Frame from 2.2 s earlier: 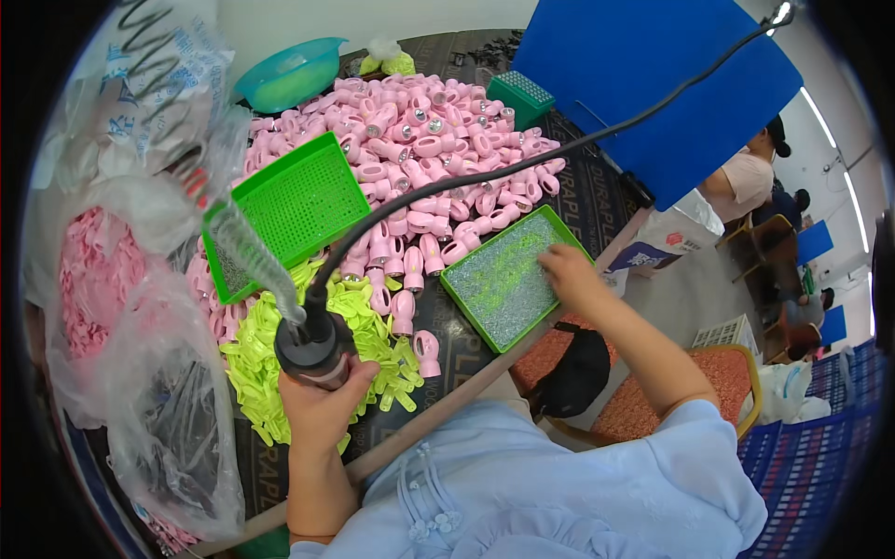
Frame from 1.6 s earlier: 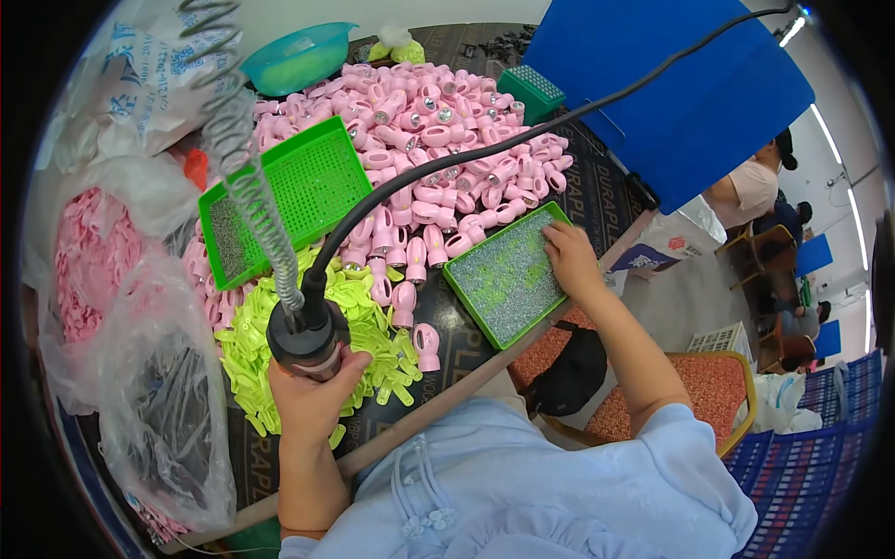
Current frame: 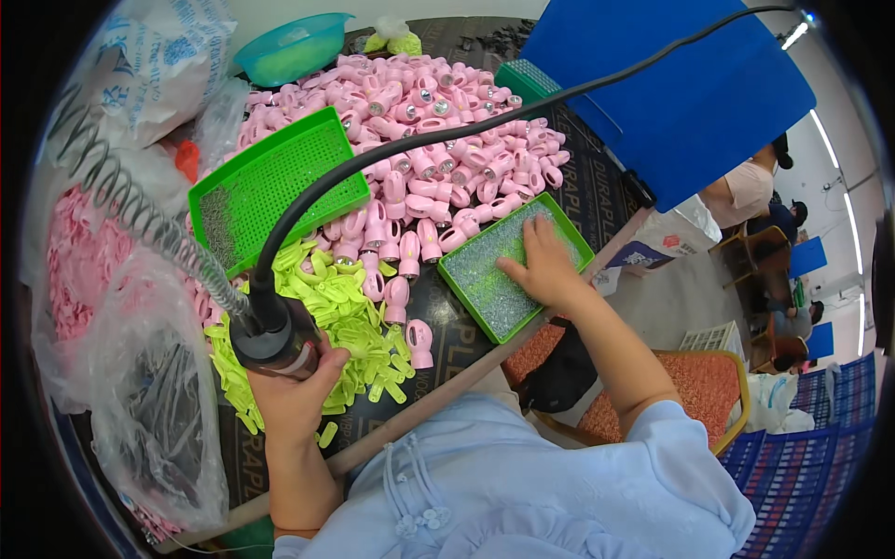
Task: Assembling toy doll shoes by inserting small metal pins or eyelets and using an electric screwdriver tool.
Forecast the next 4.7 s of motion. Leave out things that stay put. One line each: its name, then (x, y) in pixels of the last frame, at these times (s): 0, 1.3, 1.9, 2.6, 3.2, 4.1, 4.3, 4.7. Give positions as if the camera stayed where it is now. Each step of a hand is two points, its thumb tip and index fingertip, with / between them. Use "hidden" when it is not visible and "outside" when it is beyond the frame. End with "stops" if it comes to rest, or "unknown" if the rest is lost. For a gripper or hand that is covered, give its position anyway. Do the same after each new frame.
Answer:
black and orange electric screwdriver: (277, 337) (267, 333) (273, 328) (275, 330) (280, 330) (318, 301) (336, 289) (334, 294)
green tray of bright silver screws: (515, 268) (515, 268) (515, 268) (520, 263) (513, 266) (494, 274) (501, 272) (501, 272)
left hand: (336, 353)/(304, 328) (331, 349)/(299, 328) (331, 346)/(301, 325) (334, 347)/(304, 325) (338, 348)/(309, 328) (385, 345)/(357, 325) (398, 344)/(372, 326) (397, 343)/(377, 326)
right hand: (498, 267)/(528, 223) (528, 280)/(519, 272) (521, 310)/(506, 307) (564, 224)/(567, 221) (559, 225)/(563, 223) (523, 265)/(539, 232) (473, 309)/(494, 253) (470, 313)/(490, 248)

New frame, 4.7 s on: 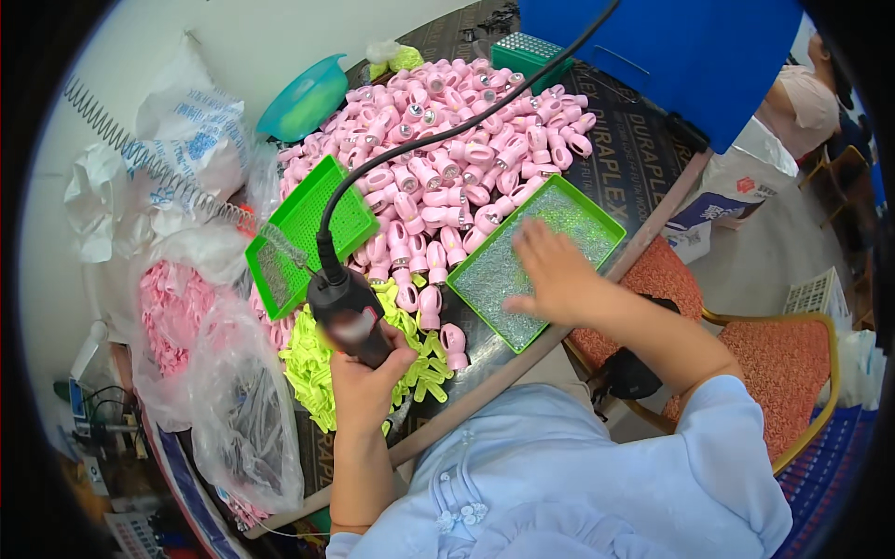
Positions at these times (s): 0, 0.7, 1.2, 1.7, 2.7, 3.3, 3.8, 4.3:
black and orange electric screwdriver: (350, 316) (354, 297) (368, 282) (375, 274) (420, 240) stops
green tray of bright silver screws: (537, 263) (537, 263) (527, 276) (529, 273) (528, 280) (533, 268) (531, 279) (531, 269)
left hand: (411, 351)/(393, 337) (415, 332)/(396, 314) (428, 323)/(406, 304) (427, 316)/(415, 290) (452, 300)/(429, 255) stops
right hand: (510, 309)/(525, 238) (579, 220)/(576, 210) (581, 216)/(585, 215) (579, 217)/(583, 215) (584, 207)/(588, 205) (587, 212)/(593, 209) stops

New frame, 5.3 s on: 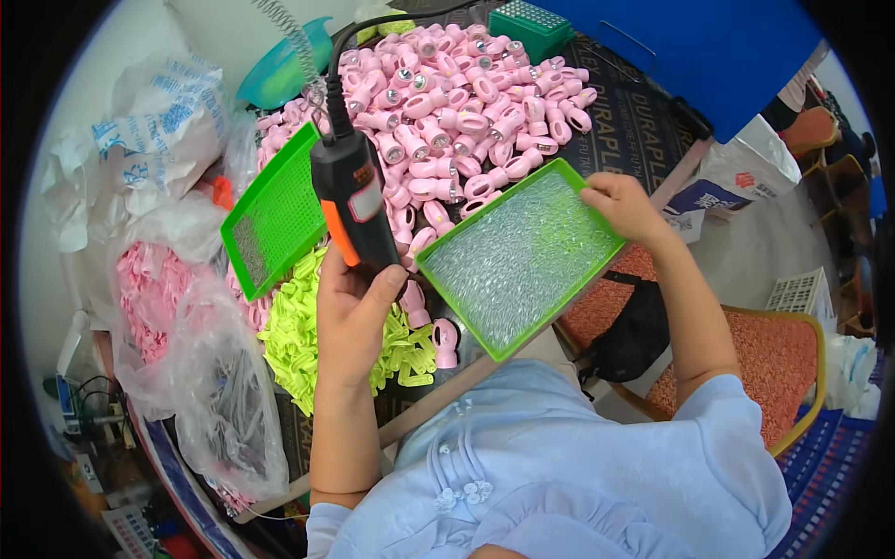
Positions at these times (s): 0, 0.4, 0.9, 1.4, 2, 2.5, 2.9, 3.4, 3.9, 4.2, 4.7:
black and orange electric screwdriver: (354, 203) (342, 197) (332, 197) (326, 198) (340, 197) (394, 151) (445, 160) (276, 265) (246, 209) (317, 165) (374, 121)
green tray of bright silver screws: (522, 259) (509, 281) (505, 292) (499, 281) (552, 264) (519, 256) (512, 265) (487, 291) stops
green tray of dark metal pins: (281, 211) (281, 211) (281, 211) (281, 211) (281, 211) (281, 211) (281, 211) (259, 227) (480, 200) (417, 361) (177, 476)
tiny yellow-green plastic bit: hidden hidden hidden hidden hidden hidden hidden hidden hidden (565, 312) (438, 304)
left hand: (401, 273)/(381, 229) (381, 262)/(361, 224) (371, 259)/(350, 224) (367, 260)/(347, 227) (387, 254)/(365, 213) (444, 208)/(426, 173) (483, 218)/(463, 181) (358, 283)/(326, 248) (320, 217)/(293, 197) (379, 189)/(359, 158) (293, 170)/(315, 149)
right hand: (591, 192)/(593, 195) (576, 210)/(574, 211) (559, 216)/(557, 220) (557, 200)/(554, 200) (601, 201)/(604, 200) (573, 192)/(577, 193) (541, 155)/(535, 159) (356, 144)/(361, 138) (616, 154)/(609, 149) (577, 227)/(566, 215) (420, 180)/(412, 163)

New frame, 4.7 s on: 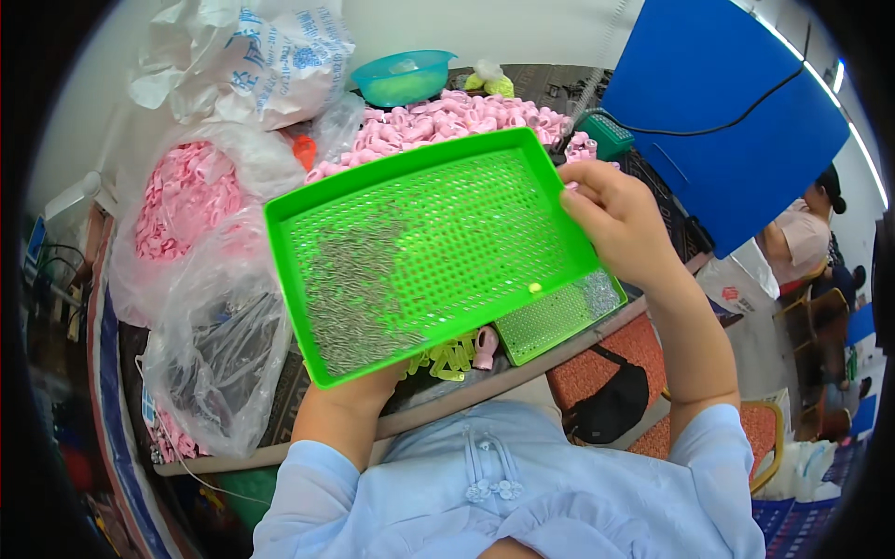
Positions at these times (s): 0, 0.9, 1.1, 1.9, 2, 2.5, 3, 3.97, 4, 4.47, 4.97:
black and orange electric screwdriver: (561, 151) (514, 216) stops
green tray of dark metal pins: (434, 254) (322, 263) (296, 318) (333, 311) (339, 306) (327, 307) (332, 307) (304, 304) (303, 304) (293, 289) (315, 296)
tiny yellow-green plastic bit: (534, 288) (428, 289) (401, 332) (402, 292) (402, 287) hidden hidden hidden hidden (345, 227) (357, 276)
left hand: (429, 157)/(443, 151) (248, 301)/(286, 262) (216, 359)/(229, 313) (306, 373)/(259, 310) (312, 365)/(267, 302) (316, 359)/(278, 290) (300, 363)/(262, 295) (259, 363)/(234, 303) (257, 364)/(231, 304) (274, 352)/(245, 292) (259, 330)/(255, 299)
right hand: (563, 198)/(553, 188) (452, 211)/(450, 200) (419, 264)/(416, 251) (372, 371)/(334, 308) (362, 389)/(321, 327) (325, 337)/(323, 345) (313, 297)/(310, 303) (332, 243)/(327, 247) (340, 231)/(335, 233) (412, 222)/(409, 200) (433, 249)/(421, 223)

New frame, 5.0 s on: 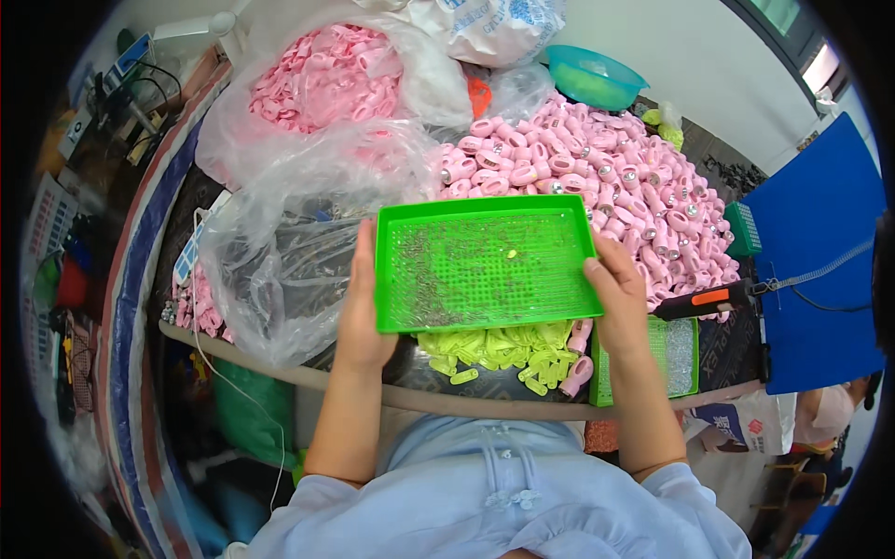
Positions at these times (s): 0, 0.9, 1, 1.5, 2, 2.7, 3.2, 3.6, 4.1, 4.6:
green tray of dark metal pins: (487, 263) (486, 283) (484, 279) (472, 273) (459, 271) (474, 272) (482, 277) (478, 268) stops
left hand: (382, 258)/(380, 218) (406, 317)/(392, 225) (405, 312)/(390, 223) (394, 309)/(377, 223) (378, 311)/(359, 225) (350, 254)/(390, 220) (405, 306)/(391, 222) (409, 306)/(382, 231) (410, 304)/(382, 231) (407, 301)/(384, 238)
right hand: (589, 265)/(587, 234) (498, 272)/(500, 268) (498, 269)/(500, 262) (548, 145)/(550, 134) (587, 163)/(591, 150) (581, 240)/(583, 215) (562, 257)/(572, 218) (425, 361)/(435, 271) (417, 353)/(420, 262) (588, 249)/(585, 236)

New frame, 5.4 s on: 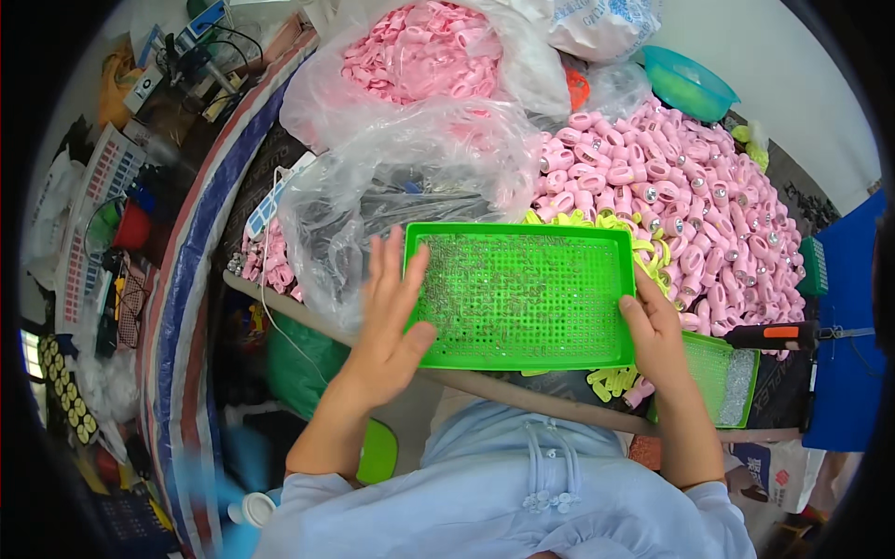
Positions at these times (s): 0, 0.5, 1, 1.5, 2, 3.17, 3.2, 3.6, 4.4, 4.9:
green tray of dark metal pins: (519, 296) (494, 277) (500, 279) (422, 347) (399, 381) (405, 385) (405, 386) (422, 361) (488, 368) (495, 352)
left hand: (445, 333)/(416, 248) (501, 319)/(453, 236) (457, 345)/(475, 294) (315, 376)/(315, 314) (329, 422)/(325, 385) (347, 416)/(327, 387) (348, 416)/(327, 387) (355, 395)/(335, 362) (409, 368)/(406, 324) (416, 356)/(417, 309)
right hand: (625, 301)/(627, 260) (589, 299)/(605, 253) (601, 297)/(608, 255) (524, 351)/(535, 291) (477, 357)/(475, 320) (487, 362)/(478, 322) (490, 358)/(482, 318) (522, 332)/(515, 286) (508, 451)/(456, 383) (513, 463)/(470, 384)

